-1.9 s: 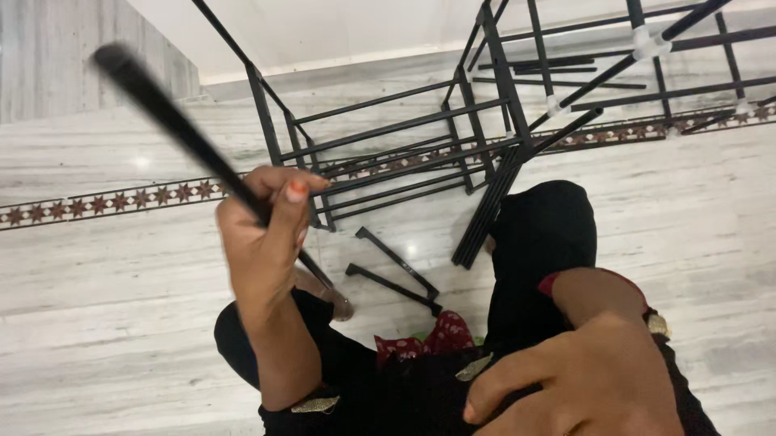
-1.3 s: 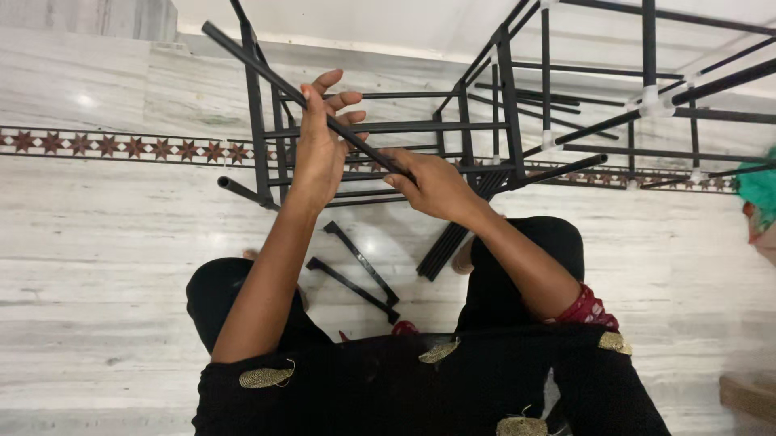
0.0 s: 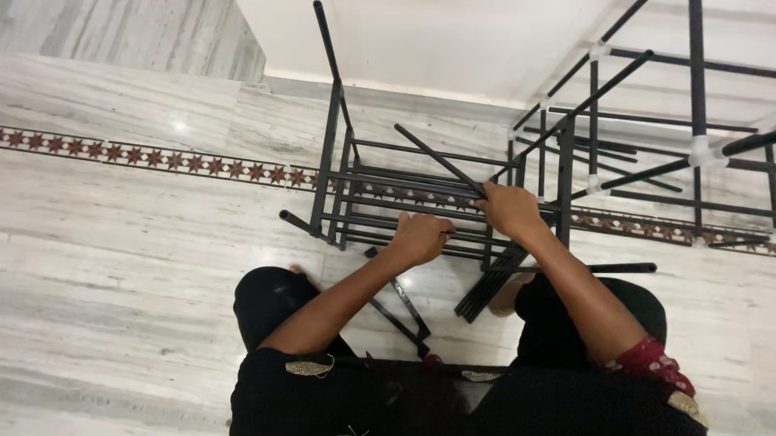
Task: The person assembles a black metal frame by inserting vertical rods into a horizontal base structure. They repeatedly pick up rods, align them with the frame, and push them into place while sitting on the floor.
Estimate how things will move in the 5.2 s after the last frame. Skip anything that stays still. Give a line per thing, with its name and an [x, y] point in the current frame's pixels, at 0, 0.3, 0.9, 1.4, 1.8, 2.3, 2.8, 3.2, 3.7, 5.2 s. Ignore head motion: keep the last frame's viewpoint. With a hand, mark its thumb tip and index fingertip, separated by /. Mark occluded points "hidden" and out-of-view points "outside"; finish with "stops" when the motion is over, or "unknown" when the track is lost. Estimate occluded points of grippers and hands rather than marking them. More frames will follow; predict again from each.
black metal rack frame: [443, 200] [449, 206] [459, 224] [458, 215] [458, 213] [460, 210] [456, 209] [451, 211] [447, 207] [444, 200]
black metal rod: [485, 194] [486, 189] [474, 173] [477, 163] [472, 170] [476, 170] [471, 172] [465, 168] [461, 158] [453, 155]
left hand: [446, 237]/[452, 236] [459, 235]/[464, 224] [292, 113]/[298, 108] [340, 130]/[337, 120] [345, 135]/[347, 125] [349, 140]/[355, 147] [344, 138]/[351, 144] [344, 138]/[352, 142] [343, 138]/[353, 143] [350, 137]/[345, 142]
right hand: [477, 203]/[490, 200] [477, 198]/[491, 197] [470, 178]/[464, 163] [467, 168]/[464, 157] [458, 175]/[459, 171] [458, 172]/[459, 169] [455, 176]/[457, 171] [454, 173]/[456, 166] [453, 158]/[453, 155] [576, 158]/[561, 175]

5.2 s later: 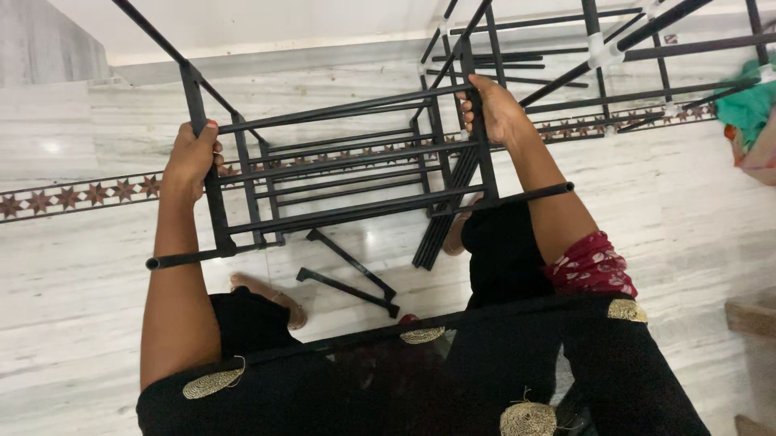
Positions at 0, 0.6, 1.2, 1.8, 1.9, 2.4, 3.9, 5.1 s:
black metal rack frame: [349, 163] [348, 168] [347, 166] [345, 157] [350, 158] [353, 160] [362, 144] [356, 159]
black metal rod: hidden hidden hidden hidden hidden hidden [452, 212] [520, 214]
left hand: [214, 124]/[213, 132] [215, 129]/[213, 136] [215, 124]/[214, 132] [191, 122]/[193, 125] [197, 125]/[199, 124] [193, 138]/[194, 132] [210, 156]/[211, 163] [251, 148]/[240, 143]
right hand: [471, 75]/[462, 98] [468, 88]/[463, 100] [477, 70]/[464, 99] [481, 68]/[465, 85] [483, 68]/[468, 84] [494, 97]/[480, 109] [441, 230]/[453, 227] [485, 218]/[479, 221]

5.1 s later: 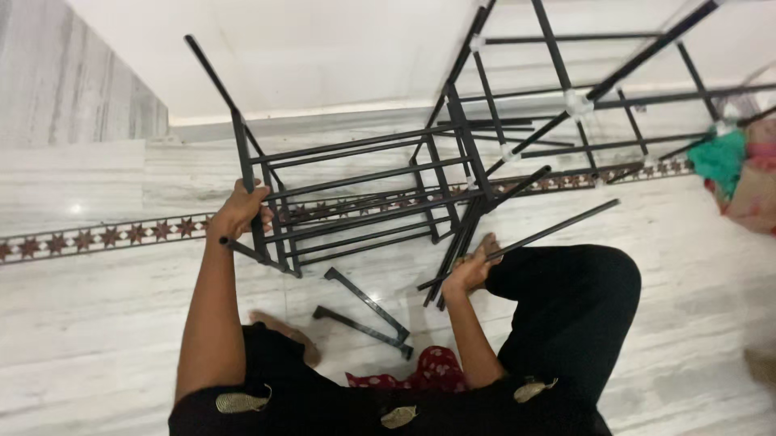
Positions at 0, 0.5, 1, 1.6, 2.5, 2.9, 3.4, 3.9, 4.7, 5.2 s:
black metal rack frame: [361, 194] [354, 209] [353, 217] [356, 210] [348, 206] [348, 202] [365, 207] stops
black metal rod: [519, 243] [668, 77] [380, 123] [374, 122] [352, 125] [329, 124] [353, 126] [353, 126] [354, 132] [355, 133]
left hand: [267, 187]/[256, 183] [251, 203]/[247, 203] [254, 204]/[233, 185] [248, 210]/[231, 181] [243, 212]/[220, 182] [256, 205]/[236, 187] [151, 154]/[146, 131] [403, 138]/[402, 119] [374, 145]/[378, 120] [376, 150]/[380, 122]
right hand: [485, 247]/[480, 251] [641, 69]/[644, 46] [334, 131]/[335, 130] [327, 133]/[325, 126] [315, 126]/[319, 136] [320, 115]/[312, 97] [500, 115]/[480, 110] [474, 118]/[473, 114] [493, 108]/[470, 121] [480, 104]/[466, 130]

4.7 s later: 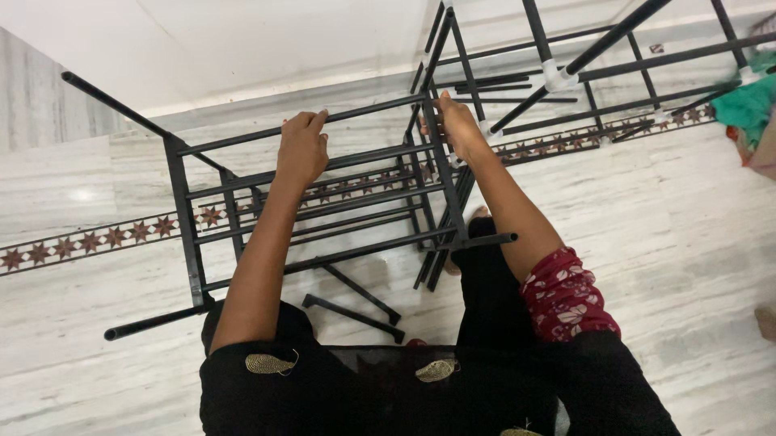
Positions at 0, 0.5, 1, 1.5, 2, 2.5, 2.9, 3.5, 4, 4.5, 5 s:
black metal rack frame: [321, 203] [324, 199] [325, 198] [326, 199] [324, 214] [322, 207] [322, 205] [315, 214] [313, 199] [320, 176] [279, 173]
black metal rod: [303, 124] [307, 123] [308, 123] [305, 126] [296, 131] [291, 132] [294, 128] [285, 116] stops
left hand: [324, 136]/[326, 110] [328, 140]/[329, 112] [329, 144]/[332, 112] [326, 142]/[327, 120] [332, 130]/[331, 127] [342, 128]/[337, 129] [340, 127]/[337, 128] [268, 133]/[242, 108] [183, 161]/[159, 178] [187, 145]/[164, 161] [207, 155]/[157, 118]
right hand: [445, 90]/[426, 104] [432, 86]/[421, 114] [429, 91]/[426, 114] [435, 95]/[427, 115] [438, 100]/[427, 123] [437, 99]/[424, 122] [435, 99]/[421, 118] [427, 122]/[426, 135] [427, 129]/[435, 149] [426, 118]/[426, 121] [453, 82]/[444, 80]

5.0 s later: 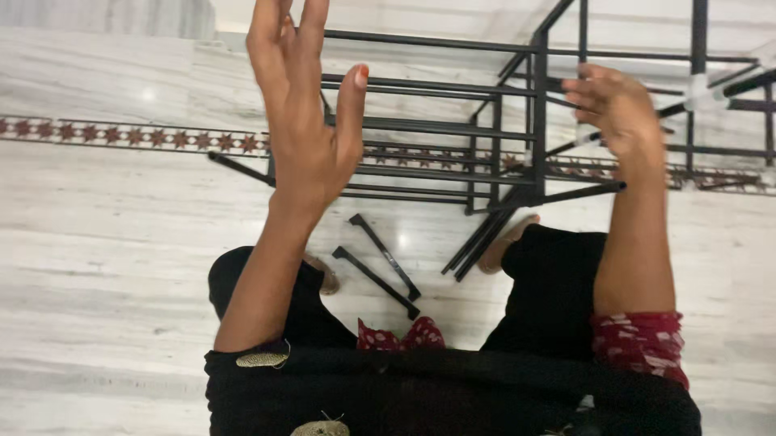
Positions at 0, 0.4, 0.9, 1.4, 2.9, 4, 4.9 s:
black metal rack frame: [412, 127] [389, 120] [401, 115] [405, 115] [401, 115] [365, 137] [388, 107]
left hand: [344, 91]/[316, 40] [372, 98]/[357, 71] [387, 106]/[362, 77] [388, 105]/[366, 77] [318, 92]/[309, 63] [204, 128]/[243, 112] [172, 142]/[170, 106]
right hand: [600, 68]/[585, 64] [635, 88]/[620, 50] [412, 119]/[426, 84] [412, 117]/[428, 79] [410, 111]/[424, 79] [400, 155]/[391, 109] [406, 134]/[392, 83]

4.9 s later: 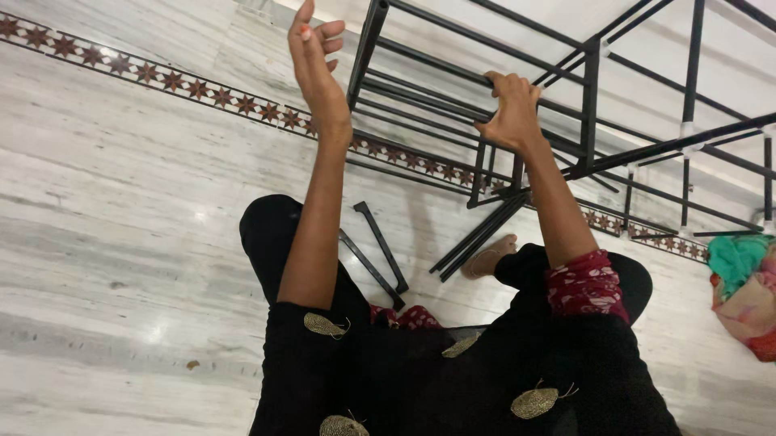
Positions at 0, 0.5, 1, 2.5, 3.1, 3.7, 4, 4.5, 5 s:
black metal rack frame: [470, 97] [467, 99] [473, 115] [483, 95] stops
black side bracket with holes: [382, 246] [382, 246] [382, 246] [395, 208] [645, 41] [701, 72] [695, 71] [692, 74] [683, 75]
left hand: [306, 41]/[309, 5] [311, 42]/[327, 22] [326, 55]/[337, 62] [362, 39]/[386, 49] [365, 38]/[390, 47] [358, 45]/[383, 50] [352, 37]/[376, 46] stops
right hand: [477, 127]/[485, 77] [461, 137]/[470, 90] unknown

